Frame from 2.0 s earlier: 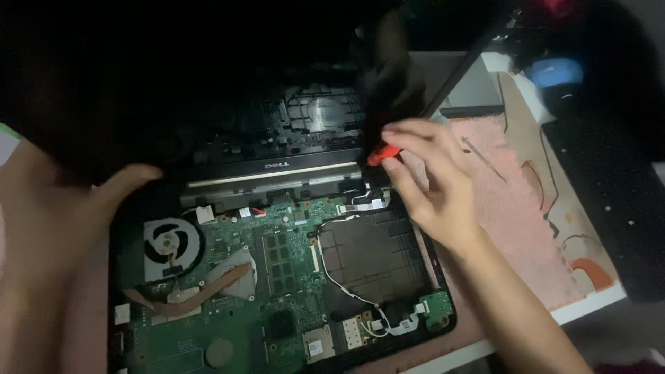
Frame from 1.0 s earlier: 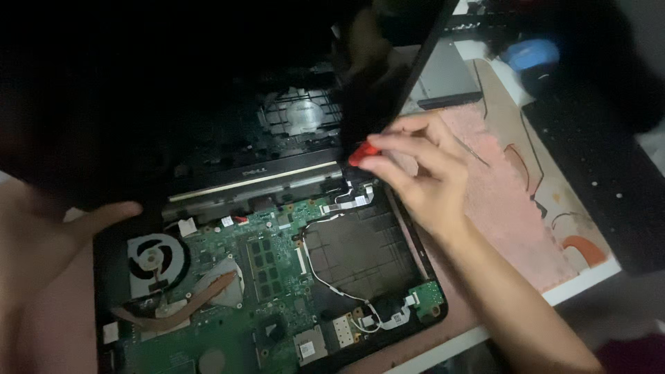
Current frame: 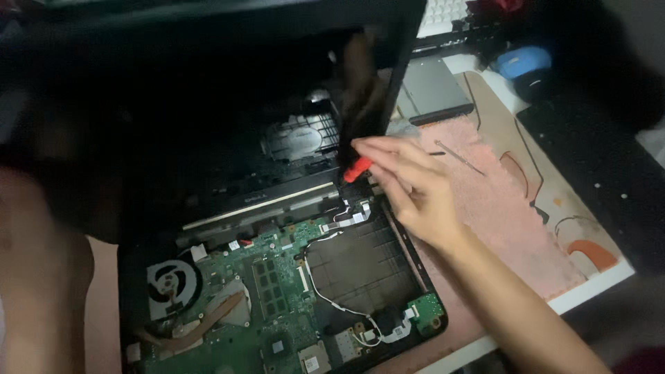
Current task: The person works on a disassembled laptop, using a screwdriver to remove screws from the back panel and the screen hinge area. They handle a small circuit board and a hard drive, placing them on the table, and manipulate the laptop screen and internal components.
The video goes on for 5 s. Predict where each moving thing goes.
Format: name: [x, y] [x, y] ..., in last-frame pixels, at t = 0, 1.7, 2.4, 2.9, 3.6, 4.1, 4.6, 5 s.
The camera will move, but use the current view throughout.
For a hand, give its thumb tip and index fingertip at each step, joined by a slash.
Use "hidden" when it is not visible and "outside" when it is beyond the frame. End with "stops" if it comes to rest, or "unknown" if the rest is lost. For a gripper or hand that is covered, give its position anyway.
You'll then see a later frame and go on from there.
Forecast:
red-handled screwdriver: [357, 169] [359, 154] [350, 155] [345, 155] hidden hidden hidden hidden
opened black Dell laptop: [258, 203] hidden hidden hidden [249, 188] stops
right hand: [370, 170]/[359, 148] [351, 185]/[348, 168] [368, 180]/[353, 176] [361, 159]/[342, 151] [328, 173]/[343, 150] [371, 159]/[344, 169] [361, 171]/[342, 174] [385, 158]/[347, 161]

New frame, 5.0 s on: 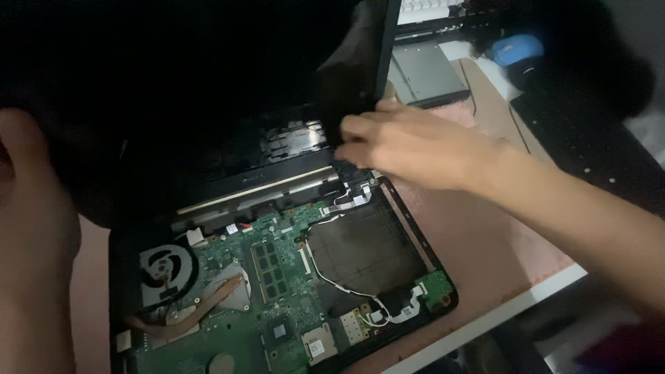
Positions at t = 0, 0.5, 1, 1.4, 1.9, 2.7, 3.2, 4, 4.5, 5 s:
red-handled screwdriver: hidden [374, 175] [367, 179] [361, 177] [357, 163] [337, 165] [337, 162] [406, 142] [357, 122] [353, 125]
left hand: [14, 117]/[22, 98] [25, 149]/[38, 207] [52, 161]/[55, 220] [53, 159]/[55, 215] [2, 183]/[32, 176] [218, 263]/[220, 241] [235, 251]/[233, 234] [328, 226]/[313, 205] [337, 206]/[324, 173] [338, 205]/[324, 173]
right hand: [388, 150]/[350, 155] [359, 180]/[349, 168] [353, 185]/[347, 172] [349, 182]/[341, 182] [338, 178]/[345, 176] [348, 178]/[354, 179] [344, 179]/[355, 182] [404, 156]/[378, 149] [347, 144]/[345, 121] [342, 146]/[341, 124]

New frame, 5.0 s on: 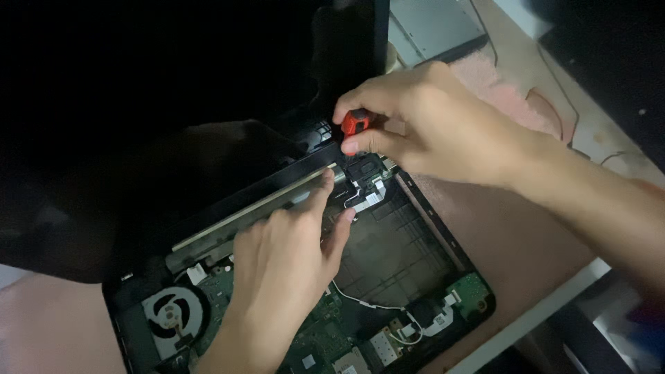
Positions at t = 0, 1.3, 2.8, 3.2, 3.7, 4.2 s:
red-handled screwdriver: [355, 125] [359, 159] [351, 173] [350, 170] [354, 167] [400, 160]
right hand: [345, 155]/[339, 124] [387, 165]/[353, 157] [361, 177]/[356, 167] [355, 174]/[360, 164] [349, 172]/[355, 163] [391, 185]/[382, 160]

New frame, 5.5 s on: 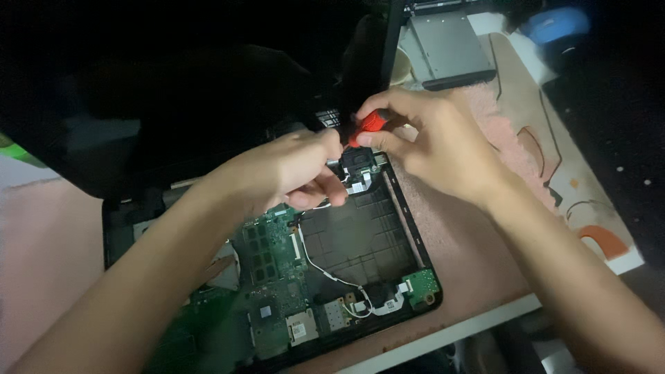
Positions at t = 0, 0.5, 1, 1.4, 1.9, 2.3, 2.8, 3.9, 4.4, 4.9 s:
red-handled screwdriver: [368, 127] [354, 120] [355, 126] [355, 131] [355, 137] [367, 138] [383, 139] [427, 151] [429, 151] [402, 152]
left hand: [335, 149]/[336, 164] [332, 146]/[335, 183] [329, 142]/[340, 165] [330, 134]/[345, 171] [331, 129]/[348, 170] [331, 130]/[341, 176] [334, 146]/[331, 176] [347, 144]/[347, 169] [343, 147]/[343, 167] [145, 195]/[162, 207]
right hand: [359, 141]/[357, 123] [348, 144]/[365, 130] [359, 141]/[364, 142] [347, 152]/[363, 149] [350, 154]/[361, 153] [347, 159]/[352, 149] [375, 152]/[368, 136] [407, 144]/[407, 131] [409, 145]/[412, 133] [389, 158]/[388, 143]

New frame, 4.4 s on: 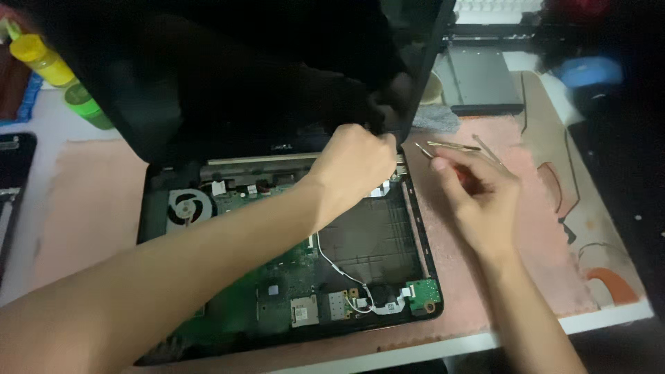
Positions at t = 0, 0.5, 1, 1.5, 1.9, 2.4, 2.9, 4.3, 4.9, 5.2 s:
red-handled screwdriver: [449, 167] [424, 163] [144, 146] [145, 145] [146, 146] hidden hidden hidden hidden hidden
left hand: [368, 154]/[366, 172] [192, 164]/[204, 176] [67, 189]/[81, 184] [45, 186]/[88, 171] [23, 182]/[85, 166] [9, 178]/[95, 164] [18, 179]/[99, 167] [7, 177]/[89, 162] stops
right hand: [431, 160]/[436, 149] [411, 166]/[412, 154] [137, 165]/[130, 154] [143, 160]/[144, 163] [143, 159]/[145, 160] [140, 162]/[182, 152] [158, 181]/[153, 165] [179, 158]/[152, 168] [174, 171]/[128, 179] [141, 182]/[173, 150]

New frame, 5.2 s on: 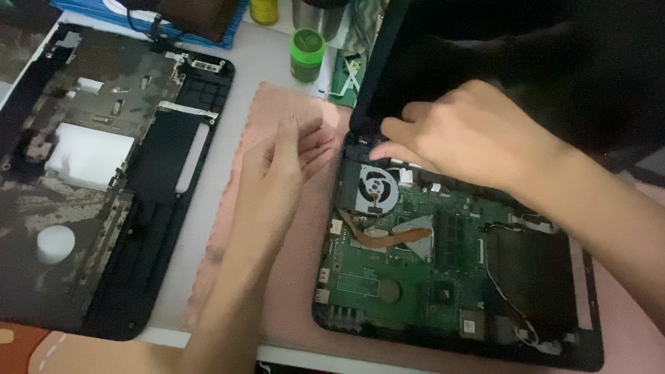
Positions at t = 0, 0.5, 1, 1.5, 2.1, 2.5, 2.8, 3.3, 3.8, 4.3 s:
red-handled screwdriver: hidden hidden hidden hidden [419, 168] [388, 167] [378, 163] [381, 164] [384, 166] [388, 147]
right hand: [377, 158]/[414, 136] [400, 151]/[411, 141] [432, 156]/[386, 153] [418, 157]/[402, 149] [418, 162]/[400, 148] [393, 168]/[401, 166] [402, 157]/[411, 166] [400, 151]/[401, 157] [426, 151]/[416, 162] [394, 159]/[406, 162]

